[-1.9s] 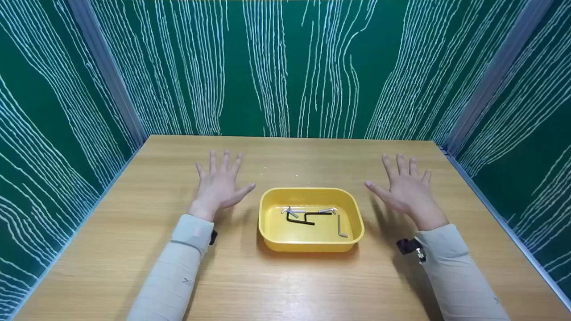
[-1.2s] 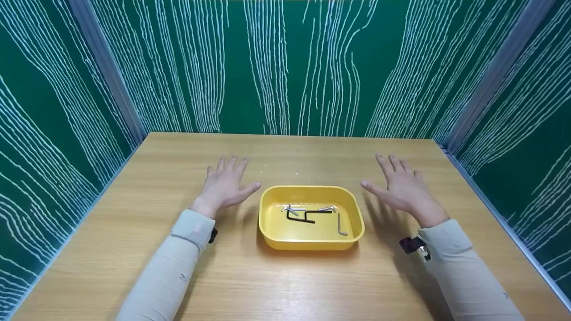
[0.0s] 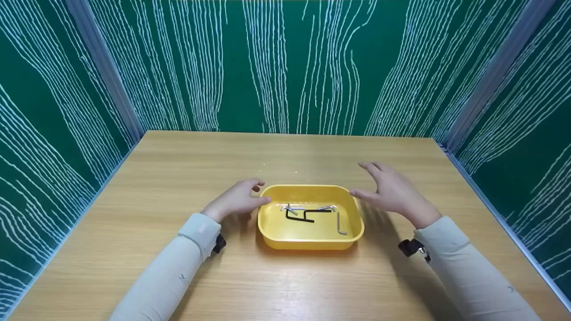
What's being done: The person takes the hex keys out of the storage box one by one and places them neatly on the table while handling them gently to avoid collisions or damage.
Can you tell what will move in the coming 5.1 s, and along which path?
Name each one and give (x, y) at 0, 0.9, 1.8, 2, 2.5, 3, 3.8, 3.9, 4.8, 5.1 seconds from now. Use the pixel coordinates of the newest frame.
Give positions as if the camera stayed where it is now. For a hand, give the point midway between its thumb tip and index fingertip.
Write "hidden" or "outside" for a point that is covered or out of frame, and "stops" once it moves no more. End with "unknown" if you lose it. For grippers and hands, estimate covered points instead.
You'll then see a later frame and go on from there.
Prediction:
left hand: (279, 189) (281, 198) stops
right hand: (366, 176) (351, 186) (334, 199) (331, 202) (322, 209) (318, 214) (313, 221) (313, 221) (314, 225) (316, 226)

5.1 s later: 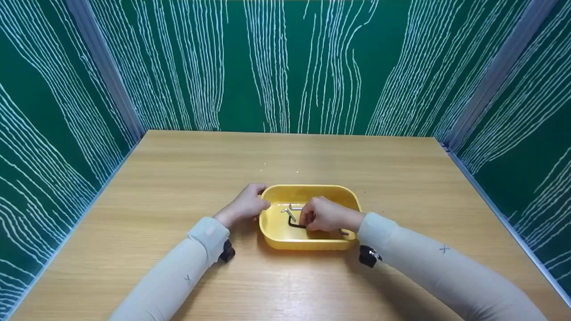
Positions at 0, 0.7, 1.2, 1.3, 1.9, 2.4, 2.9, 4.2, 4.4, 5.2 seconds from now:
black hex key: (299, 226) (301, 223) (301, 216) (301, 214) (304, 204) (306, 199) (312, 192) (329, 185) (333, 183) (350, 174)
right hand: (317, 226) (319, 224) (320, 216) (320, 215) (321, 206) (325, 201) (331, 195) (346, 188) (349, 186) (365, 177)

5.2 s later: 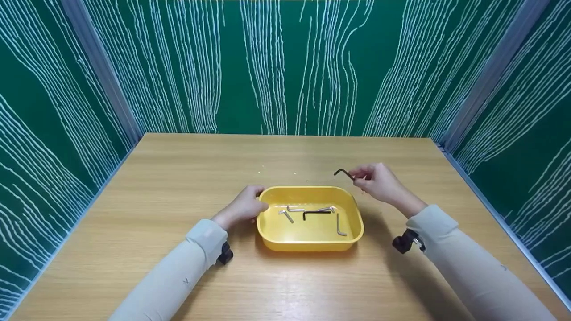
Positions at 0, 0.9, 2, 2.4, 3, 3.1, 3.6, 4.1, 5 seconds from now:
black hex key: (348, 175) (370, 168) (395, 173) (403, 178) (409, 185) (410, 186) (412, 188) stops
right hand: (363, 178) (385, 171) (409, 175) (418, 180) (426, 190) (427, 190) (429, 191) (430, 192) (425, 187)

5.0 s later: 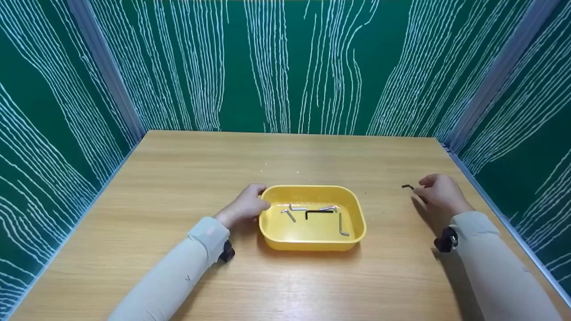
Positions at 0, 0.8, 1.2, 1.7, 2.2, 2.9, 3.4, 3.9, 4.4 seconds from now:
right hand: (429, 187) (414, 176) (405, 171) (396, 169) (383, 168) (368, 171) (360, 177) (353, 182) (345, 190)

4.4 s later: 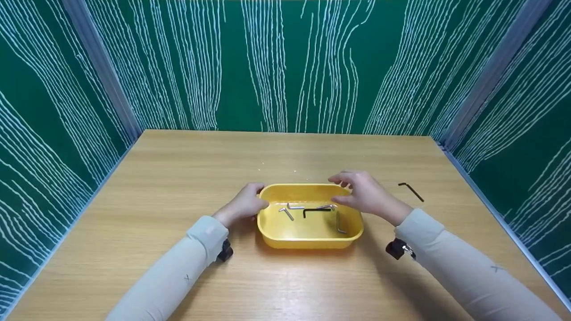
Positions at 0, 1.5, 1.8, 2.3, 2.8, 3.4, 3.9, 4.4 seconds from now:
black hex key: (315, 210) (315, 210) (315, 210) (315, 210) (314, 216) stops
right hand: (341, 189) (325, 210) (321, 213) (319, 217) (319, 219) (323, 220) stops

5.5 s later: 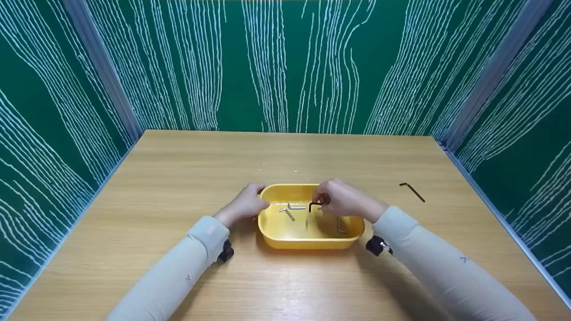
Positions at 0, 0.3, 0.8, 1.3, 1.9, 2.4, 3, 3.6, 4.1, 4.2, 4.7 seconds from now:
black hex key: (319, 204) (321, 200) (324, 195) (328, 191) (341, 182) (350, 177) (363, 174) (376, 173) (386, 172) (388, 172) (396, 174)
right hand: (330, 205) (332, 203) (335, 197) (341, 191) (353, 183) (362, 178) (375, 175) (386, 174) (398, 174) (399, 174) (407, 175)

